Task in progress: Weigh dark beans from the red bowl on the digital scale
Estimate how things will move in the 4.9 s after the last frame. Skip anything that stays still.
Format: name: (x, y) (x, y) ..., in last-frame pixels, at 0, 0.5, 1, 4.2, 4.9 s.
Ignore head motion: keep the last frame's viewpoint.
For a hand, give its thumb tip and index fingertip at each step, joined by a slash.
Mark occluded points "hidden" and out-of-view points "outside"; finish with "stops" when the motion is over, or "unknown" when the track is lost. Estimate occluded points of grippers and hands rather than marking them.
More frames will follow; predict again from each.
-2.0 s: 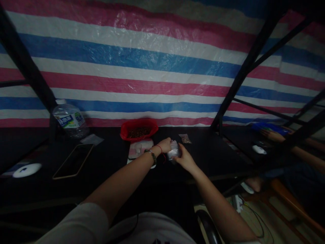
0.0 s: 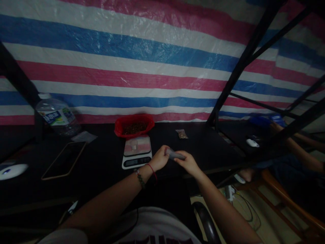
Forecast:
stack of empty clear zip bags: (175, 155) (176, 155) (176, 156) (100, 146) (100, 146)
small clear zip bag of beans: (181, 134) (181, 134) (181, 134) (167, 126) (136, 132)
left hand: (167, 155)/(169, 147) (168, 157)/(170, 151) (172, 161)/(172, 149) unknown
right hand: (176, 157)/(175, 153) (176, 159)/(175, 153) (176, 162)/(176, 151) (167, 130)/(168, 122) (143, 131)/(138, 126)

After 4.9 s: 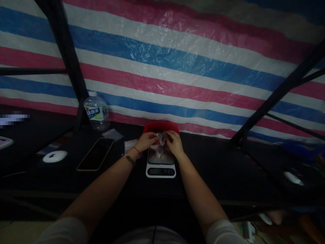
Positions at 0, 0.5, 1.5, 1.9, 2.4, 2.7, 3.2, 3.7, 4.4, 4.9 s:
small clear zip bag of beans: (161, 139) (161, 144) (163, 141) (163, 137) (166, 132) (164, 133) (162, 130) (159, 126) (159, 125) (162, 130)
left hand: (160, 138)/(159, 139) (160, 139)/(160, 141) (160, 140)/(159, 143) (157, 135)/(157, 139) (155, 130)/(156, 130) (157, 133)/(159, 133) (149, 130)/(149, 130) (148, 131)/(149, 125) (152, 132)/(148, 124) (154, 131)/(153, 128)
right hand: (168, 139)/(164, 133) (161, 142)/(160, 140) (166, 139)/(166, 141) (170, 136)/(169, 131) (170, 135)/(171, 134) (169, 135)/(169, 133) (166, 128)/(166, 126) (162, 124)/(159, 123) (164, 122)/(163, 120) (168, 134)/(170, 133)

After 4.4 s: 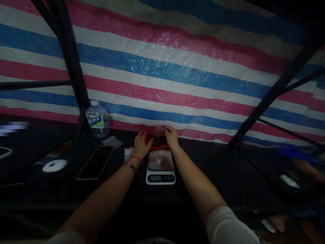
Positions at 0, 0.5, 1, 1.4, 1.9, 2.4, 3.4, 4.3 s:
stack of empty clear zip bags: (128, 154) (128, 154) (128, 154) (128, 154) (137, 164) (137, 160) (130, 166) (116, 176)
small clear zip bag of beans: (158, 131) (161, 136) (132, 141) (133, 156) (136, 158) hidden hidden hidden
left hand: (151, 139)/(147, 131) (154, 138)/(152, 135) (136, 130)/(137, 133) (137, 154)/(136, 152) (133, 157)/(135, 157) (132, 151)/(134, 146) unknown
right hand: (164, 128)/(162, 127) (168, 140)/(169, 139) (173, 140)/(170, 138) (162, 150)/(158, 149) (164, 155)/(159, 155) (165, 155)/(161, 155) (128, 175)/(136, 151) (126, 177)/(122, 173)

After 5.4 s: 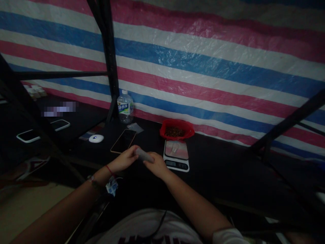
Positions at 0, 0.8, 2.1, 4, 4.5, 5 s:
stack of empty clear zip bags: (144, 155) (145, 158) (156, 157) (150, 137) (151, 138) (153, 139)
left hand: (140, 156)/(141, 152) (140, 157)/(141, 154) (155, 157)/(151, 161) (153, 142)/(147, 144) (158, 137)/(156, 133) (158, 141)/(156, 134)
right hand: (145, 162)/(142, 156) (150, 157)/(146, 155) (162, 156)/(158, 156) (192, 139)/(188, 137) (190, 140)/(187, 139) (188, 141)/(185, 140)

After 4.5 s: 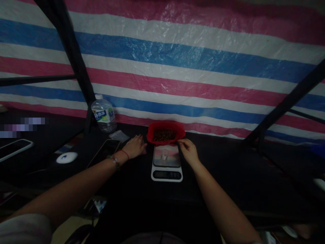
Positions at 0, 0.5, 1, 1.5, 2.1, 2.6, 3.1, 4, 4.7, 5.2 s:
left hand: (146, 144)/(144, 138) (146, 148)/(144, 140) (141, 139)/(140, 130) (166, 160)/(170, 153) (165, 135)/(165, 128) (164, 136)/(163, 132) (163, 136)/(163, 133) (162, 134)/(161, 130) (163, 136)/(163, 133) (164, 137)/(165, 133)
right hand: (181, 143)/(177, 142) (179, 145)/(176, 144) (180, 145)/(176, 144) (162, 139)/(159, 132) (167, 135)/(163, 135) (163, 131)/(160, 129) (163, 132)/(159, 129) (167, 139)/(164, 137) (164, 132)/(160, 132) (165, 133)/(161, 132)

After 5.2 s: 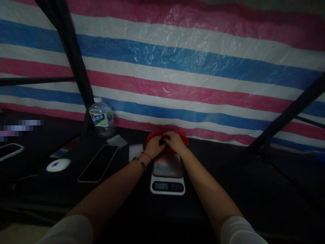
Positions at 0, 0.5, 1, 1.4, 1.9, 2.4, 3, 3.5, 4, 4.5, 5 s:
left hand: (165, 143)/(166, 138) (165, 143)/(166, 140) (162, 140)/(162, 133) (163, 142)/(164, 136) (165, 142)/(165, 138) (165, 143)/(166, 136) (164, 142)/(162, 138) (164, 143)/(164, 136) (165, 143)/(167, 137) (164, 141)/(163, 137) (160, 138)/(160, 133)
right hand: (166, 139)/(162, 137) (168, 137)/(161, 134) (167, 145)/(165, 141) (170, 140)/(167, 140) (165, 136)/(162, 137) (167, 135)/(165, 136) (170, 140)/(167, 139) (168, 136)/(164, 134) (167, 138)/(164, 136) (171, 138)/(167, 137) (174, 138)/(173, 137)

